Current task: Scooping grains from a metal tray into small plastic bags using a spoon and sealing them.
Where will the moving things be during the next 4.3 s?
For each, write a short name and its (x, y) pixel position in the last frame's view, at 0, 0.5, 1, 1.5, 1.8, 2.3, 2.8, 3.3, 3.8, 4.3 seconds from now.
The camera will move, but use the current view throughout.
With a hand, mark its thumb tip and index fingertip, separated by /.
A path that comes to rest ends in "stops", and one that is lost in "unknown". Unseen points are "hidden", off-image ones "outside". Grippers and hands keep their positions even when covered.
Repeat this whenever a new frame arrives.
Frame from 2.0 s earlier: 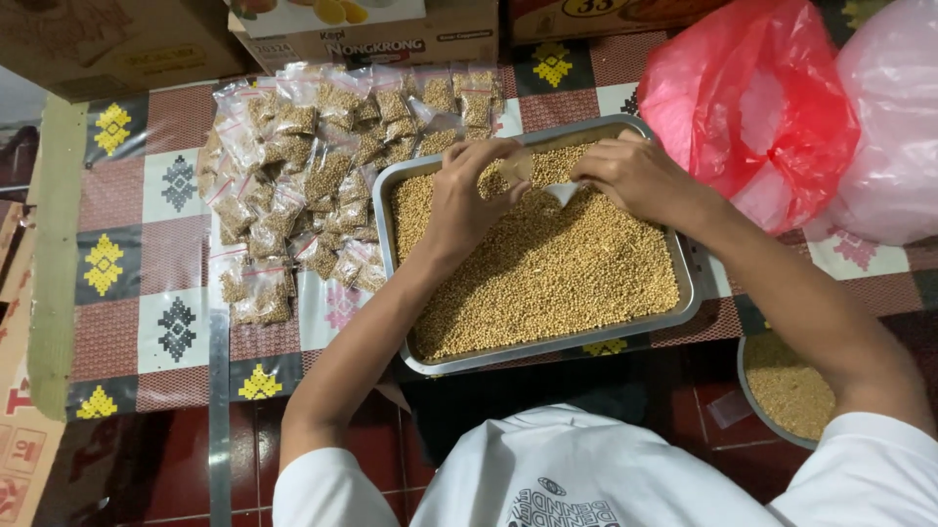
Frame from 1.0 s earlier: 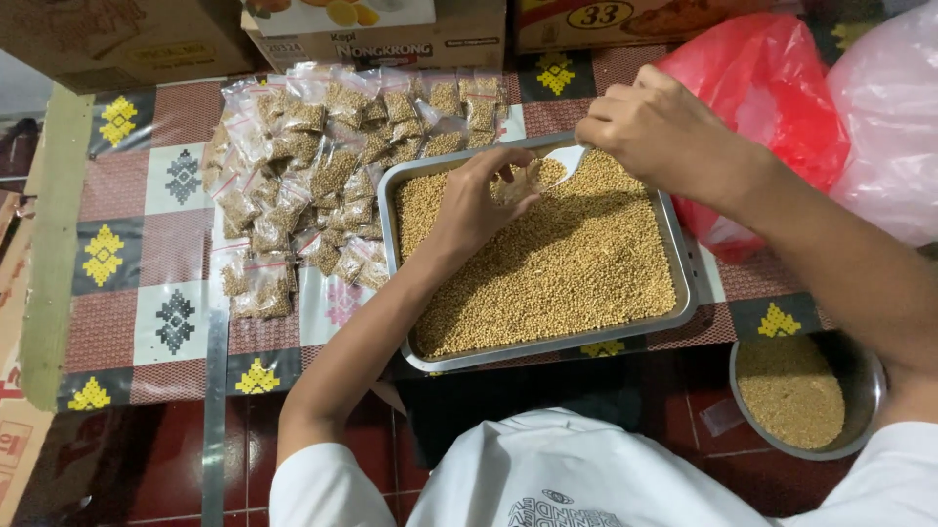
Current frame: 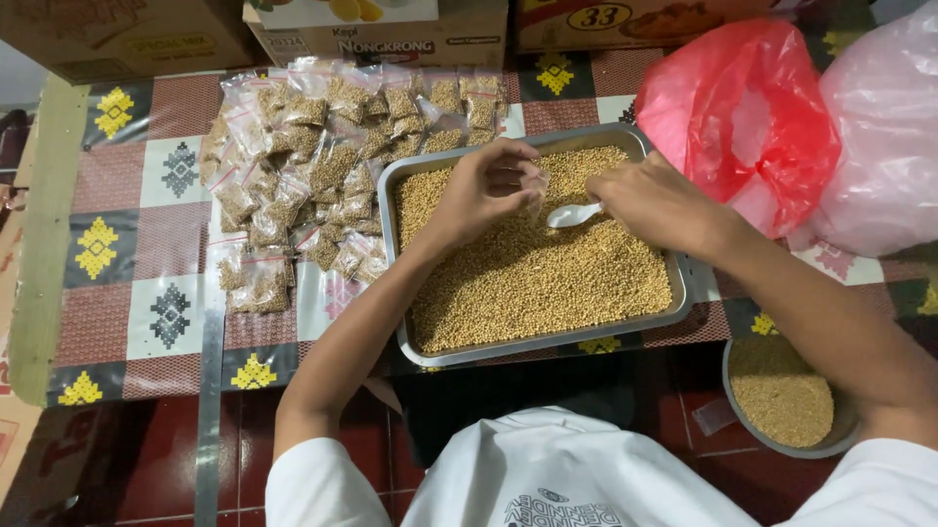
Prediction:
small clear zip bag: (528, 186) (531, 190) (537, 189) (536, 199) (536, 196) (543, 191) (520, 167) (320, 92) (308, 96) (313, 97)
small clear zip bag: hidden hidden hidden hidden hidden hidden hidden hidden (751, 130) (598, 133)
left hand: (537, 192)/(537, 150) (527, 185)/(534, 146) (525, 177)/(512, 144) (531, 187)/(516, 156) (527, 183)/(515, 156) (536, 201)/(526, 181) (512, 172)/(508, 154) (332, 89)/(329, 89) (307, 81)/(309, 93) (544, 183)/(545, 166)
right hand: (617, 197)/(607, 196) (552, 194)/(551, 174) (552, 177)/(555, 173) (534, 187)/(535, 183) (536, 182)/(542, 180) (554, 167)/(550, 166) (788, 103)/(765, 96) (736, 136)/(729, 120) (793, 104)/(790, 101) (612, 101)/(623, 108)

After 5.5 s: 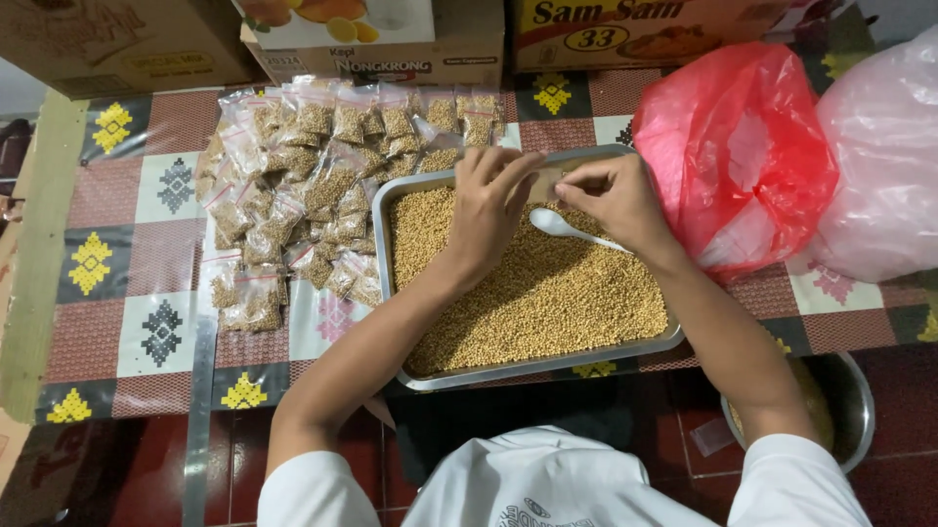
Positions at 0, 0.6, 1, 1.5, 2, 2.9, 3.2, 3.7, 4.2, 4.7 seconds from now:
white plastic spoon: (572, 231) (572, 231) (572, 231) (572, 231) (572, 231) (580, 198) (581, 191) (574, 196) (580, 176) (539, 189)
small clear zip bag: (544, 183) (554, 177) (542, 172) (550, 193) (552, 193) (505, 168) (500, 167) (509, 185) (512, 196) (506, 199)
left hand: (532, 169)/(544, 161) (548, 194)/(549, 184) (541, 188)/(549, 173) (555, 201)/(552, 172) (552, 203)/(556, 174) (523, 183)/(515, 148) (517, 178)/(509, 145) (526, 196)/(523, 165) (528, 209)/(529, 175) (532, 213)/(528, 176)
right hand: (561, 190)/(556, 190) (553, 203)/(554, 202) (555, 184)/(557, 178) (555, 184)/(553, 182) (554, 183)/(551, 186) (602, 196)/(602, 193) (598, 177)/(601, 175) (593, 191)/(592, 185) (604, 162)/(605, 158) (586, 159)/(578, 155)

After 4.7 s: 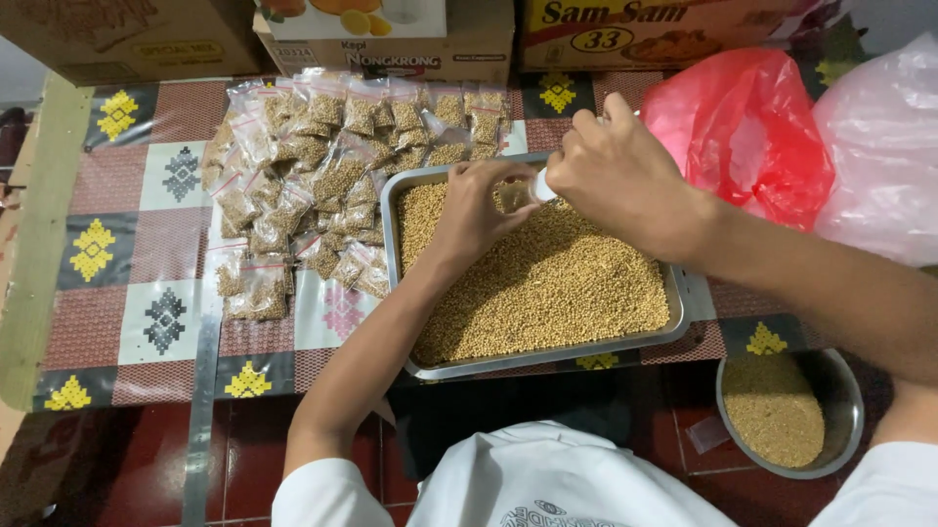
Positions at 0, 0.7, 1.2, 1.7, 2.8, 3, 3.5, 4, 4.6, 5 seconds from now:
white plastic spoon: (545, 184) (565, 225) stops
small clear zip bag: (511, 195) (521, 198) (535, 210) (535, 215) (474, 134) (362, 116) (301, 109) (324, 102) stops
small clear zip bag: hidden hidden hidden hidden hidden hidden (735, 143) (639, 122) (555, 167) (559, 194)
left hand: (536, 210)/(533, 173) (519, 195)/(533, 175) (528, 200)/(530, 176) (529, 195)/(521, 175) (468, 158)/(463, 147) (378, 126)/(378, 118) (322, 122)/(315, 100) (389, 119)/(390, 100) (567, 195)/(564, 179) (559, 197)/(556, 185)
right hand: (591, 156)/(583, 152) (587, 229)/(586, 218) (551, 200)/(551, 192) (536, 199)/(537, 198) (739, 147)/(724, 129) (722, 174)/(717, 143) (757, 136)/(757, 118) (662, 129)/(658, 116) (560, 182)/(565, 183) (551, 201)/(559, 199)

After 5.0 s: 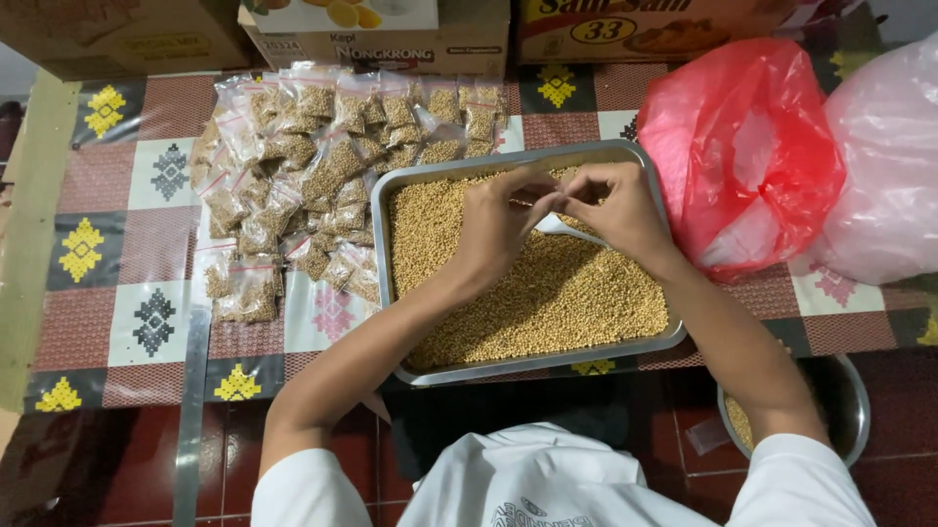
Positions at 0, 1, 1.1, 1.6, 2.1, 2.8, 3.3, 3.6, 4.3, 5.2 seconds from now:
white plastic spoon: (569, 230) (569, 230) (569, 230) (569, 230) (564, 223) (585, 178) (568, 187) (584, 174) (521, 197) (569, 231)
small clear zip bag: (558, 193) (554, 191) (559, 191) (527, 176) (488, 154) (488, 153) (502, 181) (503, 186) (507, 193) (522, 196)
left hand: (558, 197)/(555, 184) (554, 200)/(561, 167) (557, 202)/(566, 175) (529, 178)/(540, 159) (503, 165)/(505, 136) (500, 160)/(495, 133) (517, 193)/(516, 154) (512, 197)/(520, 160) (527, 205)/(526, 164) (533, 210)/(525, 184)
right hand: (550, 200)/(558, 199) (560, 186)/(559, 199) (558, 189)/(560, 200) (569, 186)/(566, 179) (586, 221)/(585, 219) (606, 165)/(606, 162) (588, 177)/(586, 170) (610, 158)/(610, 152) (550, 153)/(560, 154) (592, 220)/(592, 209)

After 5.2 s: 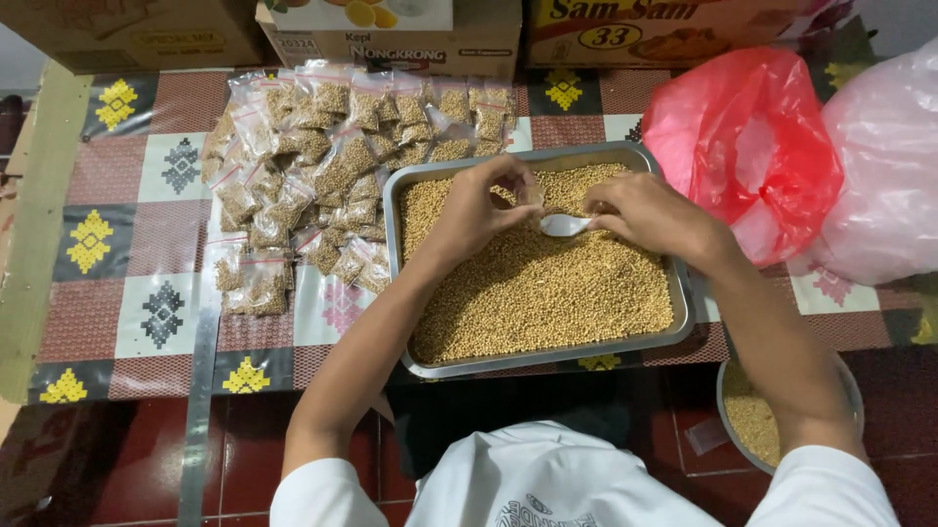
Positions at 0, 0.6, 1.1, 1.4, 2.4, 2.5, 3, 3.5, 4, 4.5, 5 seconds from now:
small clear zip bag: (528, 195) (534, 209) (541, 220) (543, 218) (550, 225) (550, 225) (456, 124) (288, 108) (290, 96) stops
small clear zip bag: hidden hidden hidden hidden hidden hidden hidden hidden (771, 76) (573, 174) (551, 190)
left hand: (539, 209)/(530, 183) (533, 196)/(529, 177) (532, 206)/(527, 180) (536, 202)/(527, 179) (543, 236)/(541, 209) (541, 238)/(542, 213) (444, 141)/(434, 129) (341, 109)/(343, 111) (359, 97)/(357, 93) (555, 216)/(583, 166) (554, 210)/(562, 170)
right hand: (596, 220)/(596, 210) (550, 202)/(548, 196) (539, 211)/(542, 207) (545, 201)/(551, 204) (551, 201)/(567, 225) (549, 200)/(565, 223) (762, 123)/(754, 115) (746, 147)/(721, 151) (800, 103)/(864, 54) (562, 176)/(568, 134) (564, 199)/(559, 200)

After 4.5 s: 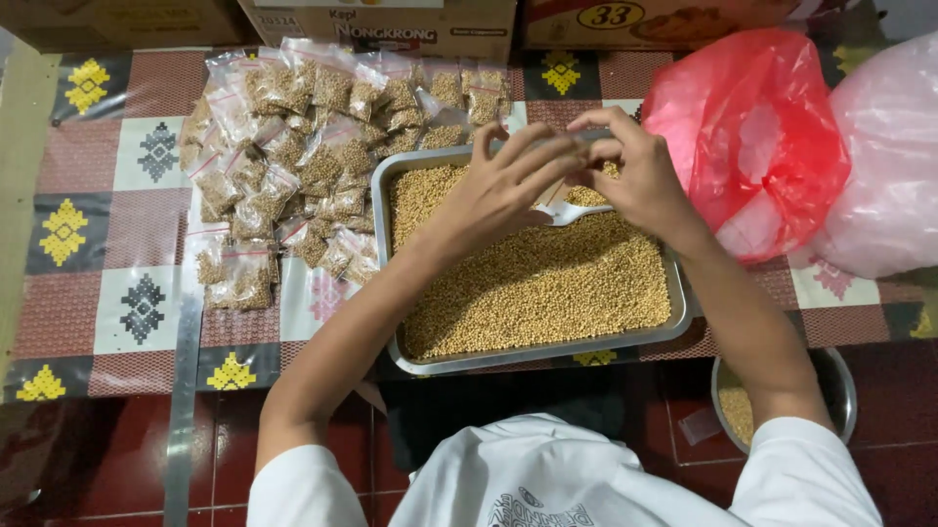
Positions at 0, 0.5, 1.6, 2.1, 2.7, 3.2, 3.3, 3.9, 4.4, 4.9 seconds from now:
small clear zip bag: (572, 164) (548, 181) (565, 154) (540, 154) (550, 163) (541, 177) (543, 175) (552, 176) (565, 182) (564, 187)
left hand: (553, 207)/(582, 156) (552, 201)/(561, 160) (544, 179)/(548, 166) (549, 180)/(548, 165) (535, 187)/(545, 171) (554, 191)/(562, 148) (552, 198)/(561, 149) (554, 191)/(565, 157) (554, 179)/(562, 165) (558, 191)/(567, 165)
right hand: (561, 166)/(567, 121) (562, 190)/(557, 191) (551, 187)/(552, 190) (561, 185)/(559, 183) (560, 186)/(558, 194) (568, 172)/(562, 166) (564, 170)/(561, 167) (555, 174)/(556, 159) (553, 171)/(555, 152) (555, 161)/(559, 175)

